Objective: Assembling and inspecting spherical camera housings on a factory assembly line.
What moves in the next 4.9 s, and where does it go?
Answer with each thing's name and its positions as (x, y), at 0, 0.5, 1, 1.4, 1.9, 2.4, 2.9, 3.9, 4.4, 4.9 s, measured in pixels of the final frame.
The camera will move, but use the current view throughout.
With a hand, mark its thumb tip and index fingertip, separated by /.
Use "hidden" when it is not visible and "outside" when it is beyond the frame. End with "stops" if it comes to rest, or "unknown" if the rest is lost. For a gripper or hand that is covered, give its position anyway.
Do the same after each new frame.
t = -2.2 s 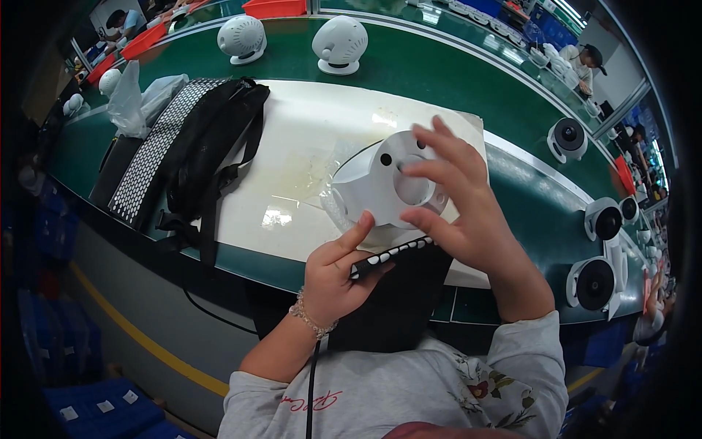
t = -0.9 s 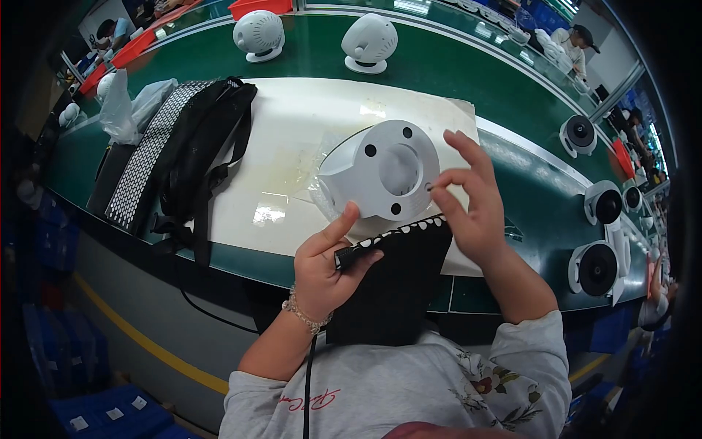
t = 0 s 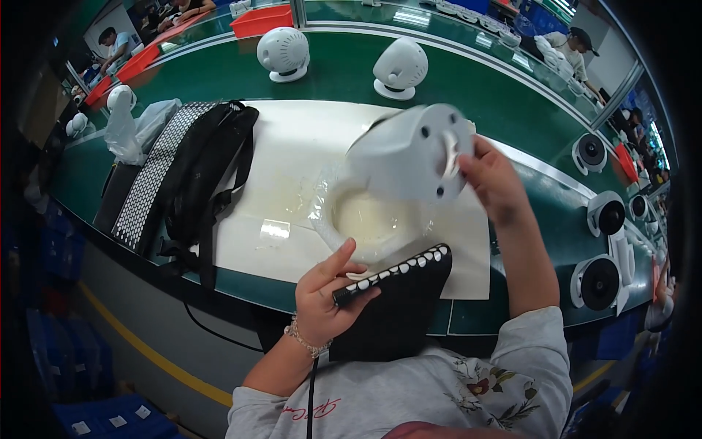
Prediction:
white spherical housing: (411, 154) (523, 109) (572, 159) stops
white spherical housing: (400, 67) (400, 67) (445, 63) (407, 160) (376, 204) (376, 204) (376, 204) (375, 205) (371, 205) (367, 207)
left hand: (374, 289)/(350, 289) (374, 296)/(361, 290) (378, 291)/(368, 284) (375, 286)/(364, 276) (364, 278)/(352, 264) (361, 278)/(351, 276) (361, 282)/(350, 288) (378, 288)/(366, 276) stops
right hand: (455, 157)/(445, 146) (506, 134)/(503, 129) (425, 92)/(429, 82) (451, 145)/(442, 136) (440, 255)/(437, 222) (443, 262)/(444, 237) (436, 268)/(445, 255) (415, 170)/(424, 96) (386, 172)/(387, 105) (392, 186)/(368, 150)

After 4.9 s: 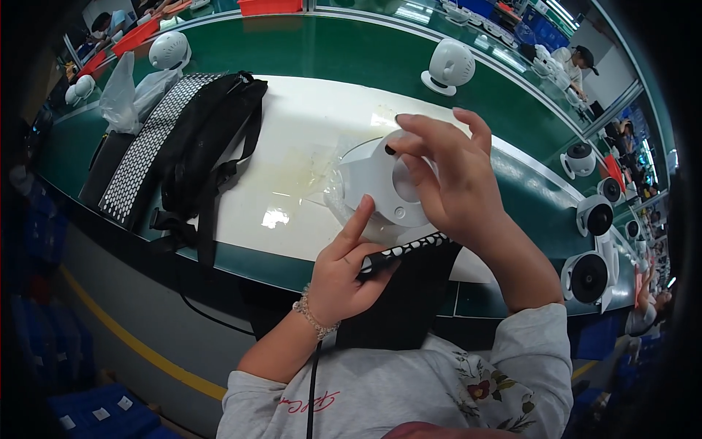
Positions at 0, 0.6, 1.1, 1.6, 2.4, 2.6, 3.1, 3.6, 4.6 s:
black sheet of adhesive pads: (404, 291) (397, 295) (396, 295) (395, 299) (402, 289) (404, 281) (411, 282) (415, 279) (404, 281)
white spherical housing: (388, 181) (392, 182) (394, 183) (399, 181) (405, 182) (401, 179) (435, 62) (526, 106) (526, 106)
left hand: (389, 264)/(385, 251) (387, 260)/(383, 245) (388, 258)/(386, 242) (382, 258)/(382, 243) (384, 258)/(378, 250) (385, 260)/(376, 252) (383, 274)/(376, 263) (381, 283)/(382, 263) (378, 262)/(370, 250)
right hand: (419, 161)/(405, 121) (412, 216)/(409, 212) (411, 230)/(410, 211) (401, 262)/(401, 247) (450, 237)/(445, 213) (458, 204)/(456, 172) (442, 81)/(437, 82) (495, 118)/(505, 115) (457, 172)/(457, 148)

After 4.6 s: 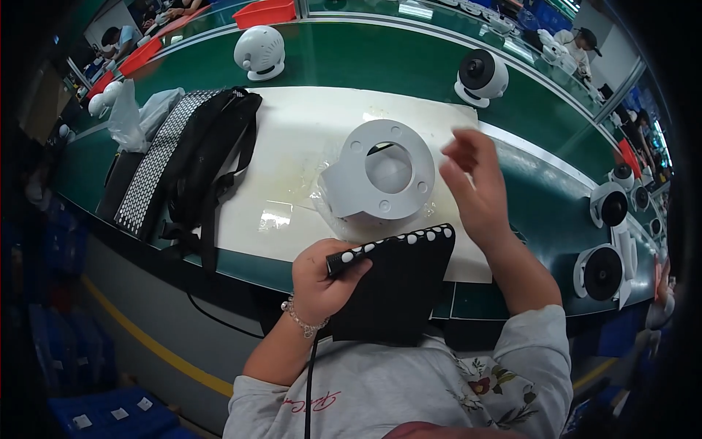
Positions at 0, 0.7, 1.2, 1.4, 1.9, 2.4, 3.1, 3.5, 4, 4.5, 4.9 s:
white spherical housing: (378, 176) (378, 176) (378, 176) (378, 176) (376, 176) (373, 176) (363, 183) (373, 179) (381, 179) stops
right hand: (439, 169)/(440, 144) (420, 244)/(418, 240) (397, 263)/(394, 265) (408, 265)/(407, 252) (412, 135)/(420, 62) (406, 151)/(408, 84) (400, 181)/(379, 147) (404, 218)/(405, 215) (397, 254)/(399, 229) (438, 195)/(440, 191) (438, 208)/(444, 177)

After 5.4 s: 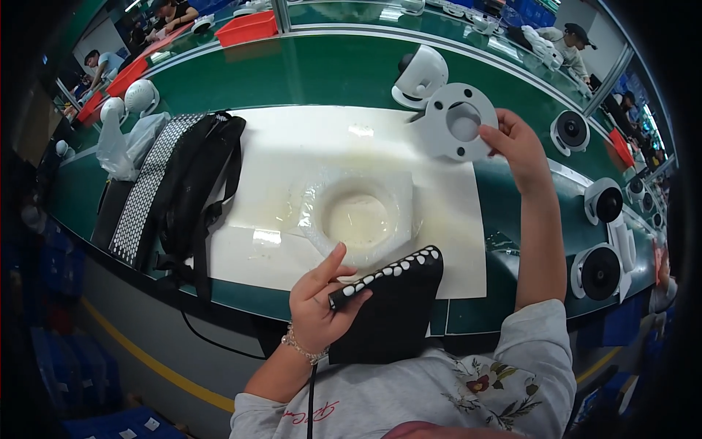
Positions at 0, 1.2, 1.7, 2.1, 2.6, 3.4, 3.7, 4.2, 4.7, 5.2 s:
white spherical housing: (452, 122) (572, 149) stops
white spherical housing: (421, 75) (428, 113) (367, 203) (367, 203) (367, 203) (367, 203) (367, 203) (367, 205) (365, 204) (360, 210)
left hand: (367, 294)/(344, 293) (363, 290)/(355, 280) (356, 279)/(345, 267) (356, 279)/(344, 274) (355, 279)/(346, 280) (365, 292)/(353, 290) (366, 290)/(354, 280) stops
right hand: (479, 129)/(473, 118) (452, 104)/(456, 94) (418, 260)/(414, 224) (422, 268)/(424, 249) (431, 258)/(438, 249) (430, 270)/(438, 235) (419, 173)/(444, 103) (409, 172)/(426, 108) (410, 188)/(454, 117) (370, 180)/(382, 118)

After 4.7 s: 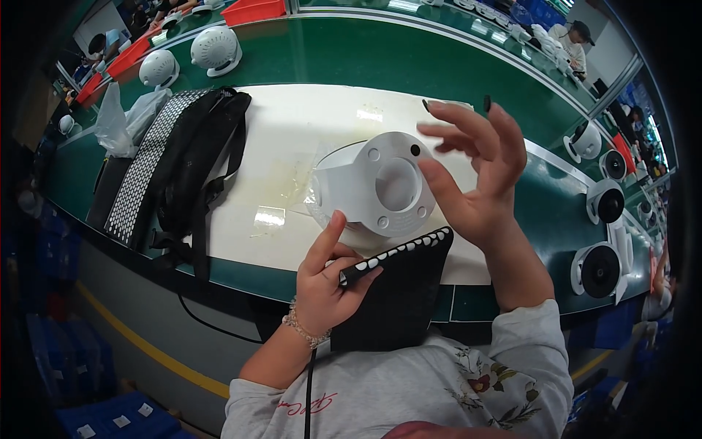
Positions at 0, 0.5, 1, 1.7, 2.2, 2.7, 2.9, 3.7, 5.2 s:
white spherical housing: (374, 184) (369, 190) (369, 191) (372, 187) (376, 188) (377, 192) (378, 193) (492, 90) (584, 152)
white spherical housing: (215, 49) (215, 49) (215, 49) (215, 49) (215, 49) (215, 49) (215, 49) (215, 49) (383, 151)
right hand: (424, 167)/(475, 98) (384, 157)/(399, 95) (424, 169)/(393, 135) (397, 228)/(394, 223) (405, 253)/(405, 229) (429, 215)/(431, 210) (430, 221)/(430, 211) (487, 106)/(489, 91) (462, 118)/(449, 121)

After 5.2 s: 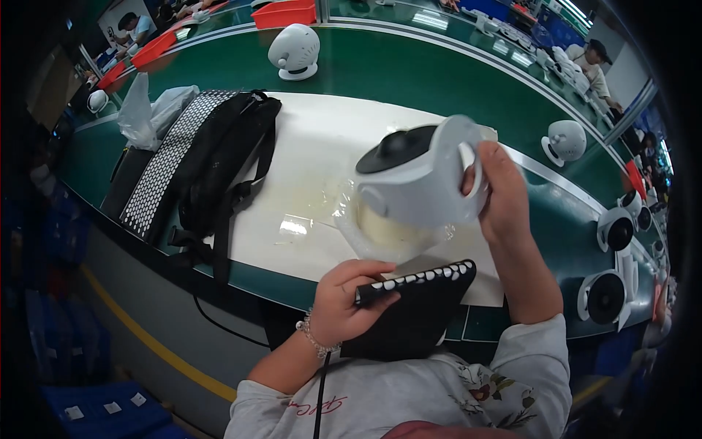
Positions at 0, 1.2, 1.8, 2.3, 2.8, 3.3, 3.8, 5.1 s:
white spherical housing: (420, 173) (407, 213) (407, 213) (405, 215) (403, 209) (397, 213) (397, 213) (407, 205)
left hand: (393, 296)/(381, 288) (380, 286)/(365, 288) (381, 287)/(366, 291) (393, 290)/(376, 281) (390, 287)/(379, 279) (392, 289)/(384, 275) (393, 288)/(386, 276) (390, 282)/(385, 275)
right hand: (490, 145)/(477, 146) (457, 267)/(470, 247) (447, 279)/(464, 292) (450, 186)/(480, 124) (443, 206)/(454, 166) (413, 203)/(418, 156) (418, 206)/(427, 162) (415, 281)/(414, 271)

